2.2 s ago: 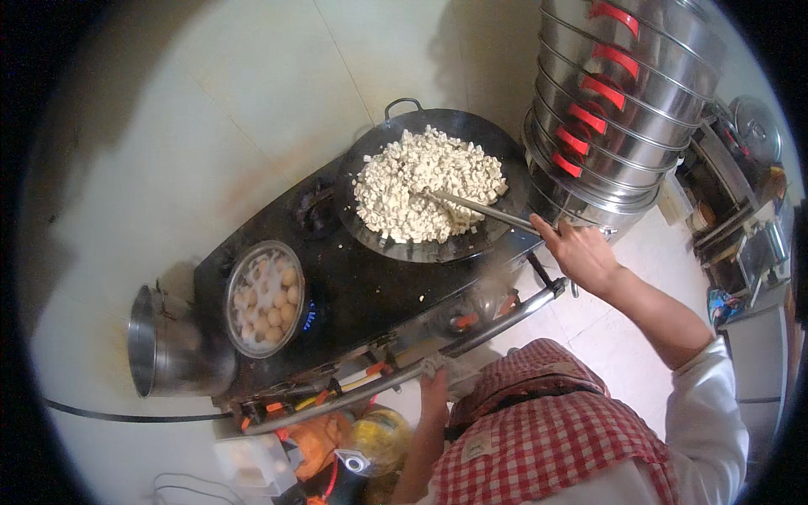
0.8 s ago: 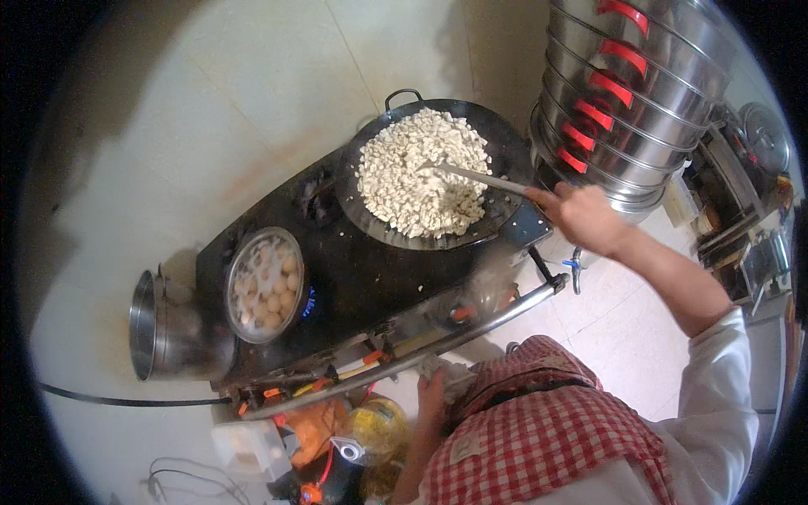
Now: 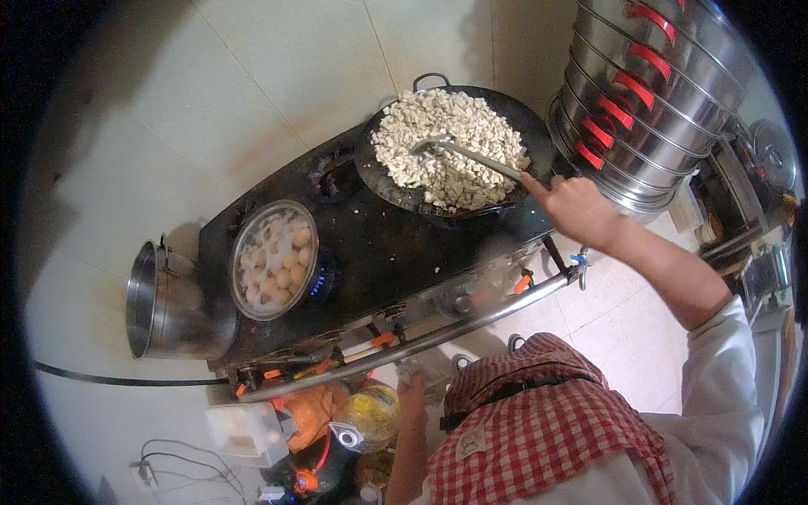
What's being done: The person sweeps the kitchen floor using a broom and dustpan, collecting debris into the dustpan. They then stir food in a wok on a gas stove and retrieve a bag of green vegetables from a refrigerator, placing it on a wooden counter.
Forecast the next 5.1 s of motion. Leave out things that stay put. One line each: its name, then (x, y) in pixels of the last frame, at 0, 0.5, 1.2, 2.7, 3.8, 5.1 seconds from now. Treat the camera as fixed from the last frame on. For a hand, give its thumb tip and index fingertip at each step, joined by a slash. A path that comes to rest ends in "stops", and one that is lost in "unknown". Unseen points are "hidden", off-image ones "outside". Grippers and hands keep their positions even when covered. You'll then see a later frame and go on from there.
metal spatula with wooden handle: (480, 159) (531, 147) (506, 189) hidden hidden hidden
grey-white cloth: (425, 375) (430, 377) (418, 272) outside hidden hidden
steel refrigerator door: hidden hidden hidden (751, 371) (751, 371) (743, 389)
left hand: (419, 375)/(413, 372) (430, 377)/(427, 372) (430, 278)/(422, 270) (645, 346)/(644, 338) (699, 353)/(697, 350) (743, 430)/(744, 430)
right hand: (560, 203)/(532, 169) (635, 185)/(618, 154) (649, 306)/(645, 297) outside (664, 475)/(661, 474) outside

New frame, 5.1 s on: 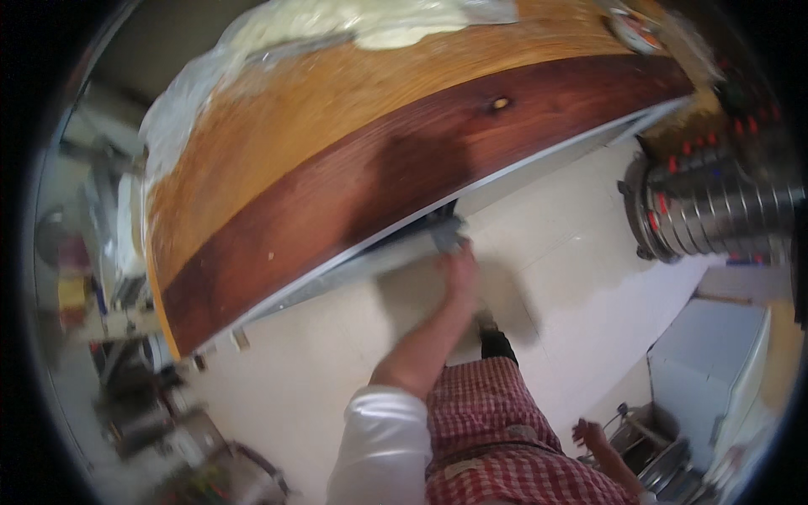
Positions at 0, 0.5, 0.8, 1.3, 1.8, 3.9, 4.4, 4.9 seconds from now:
steel refrigerator door: (360, 268) (324, 386) (312, 391) (306, 403) (299, 393) (270, 381) stops
left hand: (457, 269)/(459, 251) (411, 421)/(394, 414) (377, 441)/(357, 436) (360, 433)/(337, 428) (362, 422)/(343, 420) (347, 414)/(337, 416) (345, 419)/(329, 417) (343, 419)/(327, 417)
right hand: (581, 419)/(573, 432) (541, 308)/(546, 324) (458, 293)/(467, 303) (359, 243)/(354, 225) (289, 226)/(283, 221) (246, 173)/(248, 165) (244, 174)/(247, 168) (243, 178)/(247, 173)

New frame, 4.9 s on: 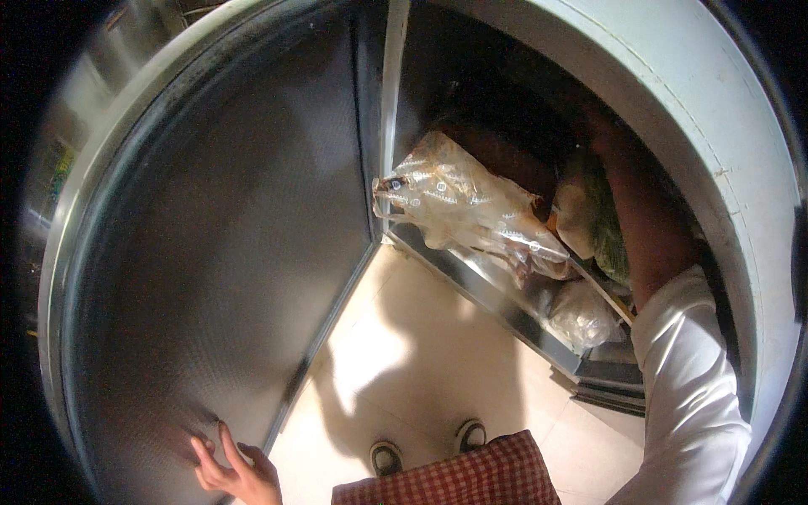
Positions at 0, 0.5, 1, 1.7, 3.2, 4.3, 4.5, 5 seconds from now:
steel refrigerator door: (215, 246) (216, 252) (263, 326) (263, 326) (263, 326) hidden hidden hidden
plastic bag of green chives: (555, 95) (559, 85) (563, 224) (535, 365) hidden hidden hidden hidden
left hand: (234, 449)/(217, 427) (240, 449)/(219, 421) (427, 276)/(443, 264) (510, 438)/(487, 413) unknown
right hand: (584, 94)/(591, 100) (601, 101)/(607, 111) (631, 327)/(612, 368) (600, 402)/(570, 400) unknown

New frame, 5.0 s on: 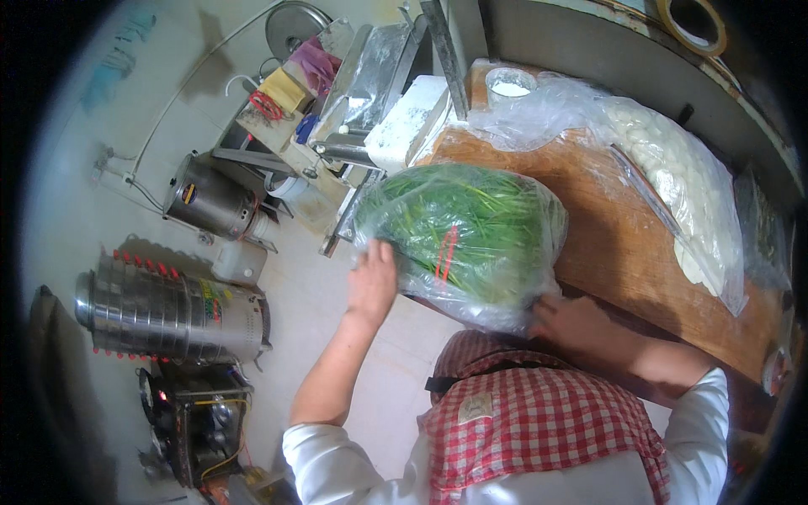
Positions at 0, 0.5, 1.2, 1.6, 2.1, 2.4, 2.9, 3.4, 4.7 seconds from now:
small bunch of chive leaves: hidden hidden hidden hidden (455, 239) (469, 212) (533, 220) (610, 182) (434, 449)
left hand: (388, 267)/(386, 243) (395, 194)/(376, 155) (393, 261)/(405, 244) (394, 292)/(401, 285) (423, 260)/(433, 232) (423, 268)/(435, 242) (449, 279)/(454, 247) (431, 301)/(438, 287) (452, 442)/(449, 443)
right hand: (536, 331)/(542, 310) (555, 187)/(556, 183) (442, 227)/(439, 226) (428, 239)/(425, 236) (460, 233)/(458, 229) (484, 200)/(484, 199) (558, 215)/(568, 216) (628, 176)/(632, 198) (549, 293)/(553, 276)

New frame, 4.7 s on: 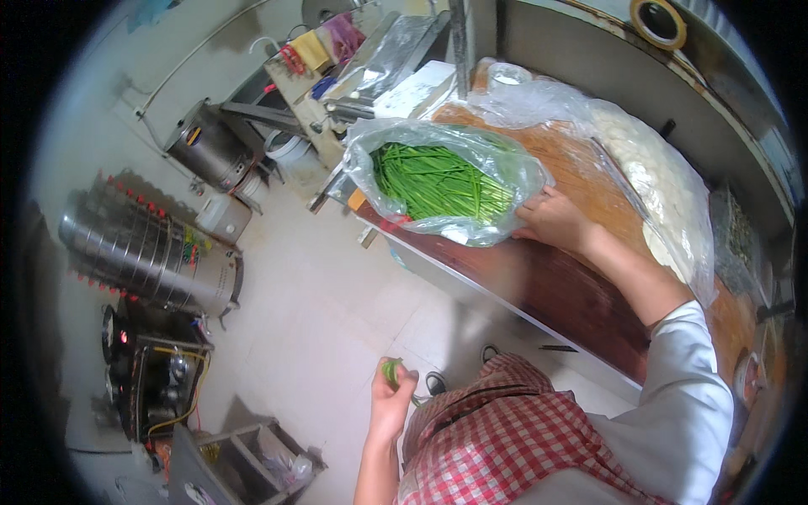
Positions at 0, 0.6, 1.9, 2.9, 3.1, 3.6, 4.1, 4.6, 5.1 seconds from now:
plastic bag of green chives: (442, 181) (445, 190) (459, 185) stops
small bunch of chive leaves: (393, 372) (467, 271) (463, 230) (442, 213) (477, 210) (521, 218) (421, 257) (422, 233) (415, 250)
left hand: (412, 367)/(409, 367) (464, 271)/(469, 253) (453, 241)/(471, 211) (447, 217)/(444, 198) (473, 218)/(465, 192) (516, 222)/(522, 203) (433, 245)/(434, 244) (432, 223)/(432, 221) (425, 240)/(428, 243)
right hand: (519, 231)/(524, 218) (536, 192)/(537, 173) (530, 185)/(526, 179) (500, 161)/(503, 158) (516, 164)/(519, 166) (545, 206)/(544, 204) (469, 219)/(464, 209) (445, 210)/(436, 203) (441, 203)/(421, 190)

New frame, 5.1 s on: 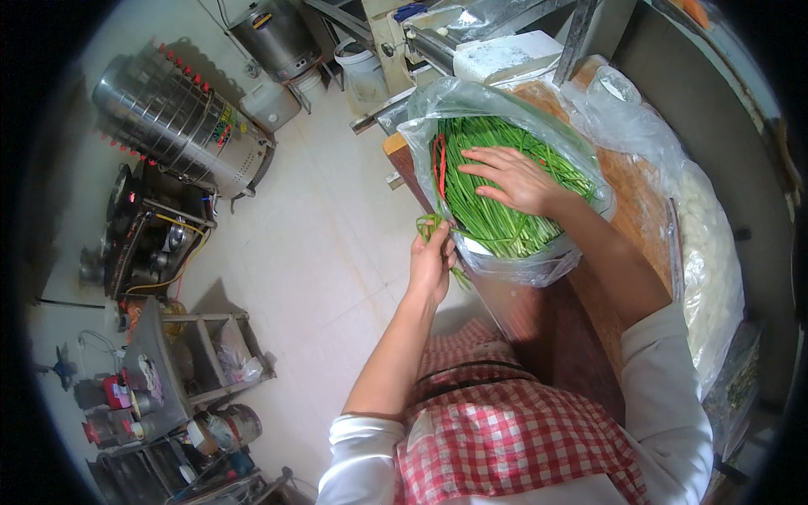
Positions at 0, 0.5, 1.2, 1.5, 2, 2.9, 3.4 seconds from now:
small bunch of chive leaves: (431, 230) (409, 281) (415, 255) (386, 256) (434, 211) (436, 248) (346, 345)
left hand: (445, 223)/(448, 227) (422, 276)/(423, 280) (422, 250)/(427, 253) (405, 244)/(410, 245) (456, 207)/(463, 210) (449, 241)/(455, 250) (357, 333)/(365, 340)
right hand: (481, 191)/(465, 167) (474, 210)/(466, 199) (490, 253)/(475, 242) (544, 179)/(534, 166) (528, 151)/(509, 132) (487, 208)/(479, 193) (482, 214)/(475, 196)

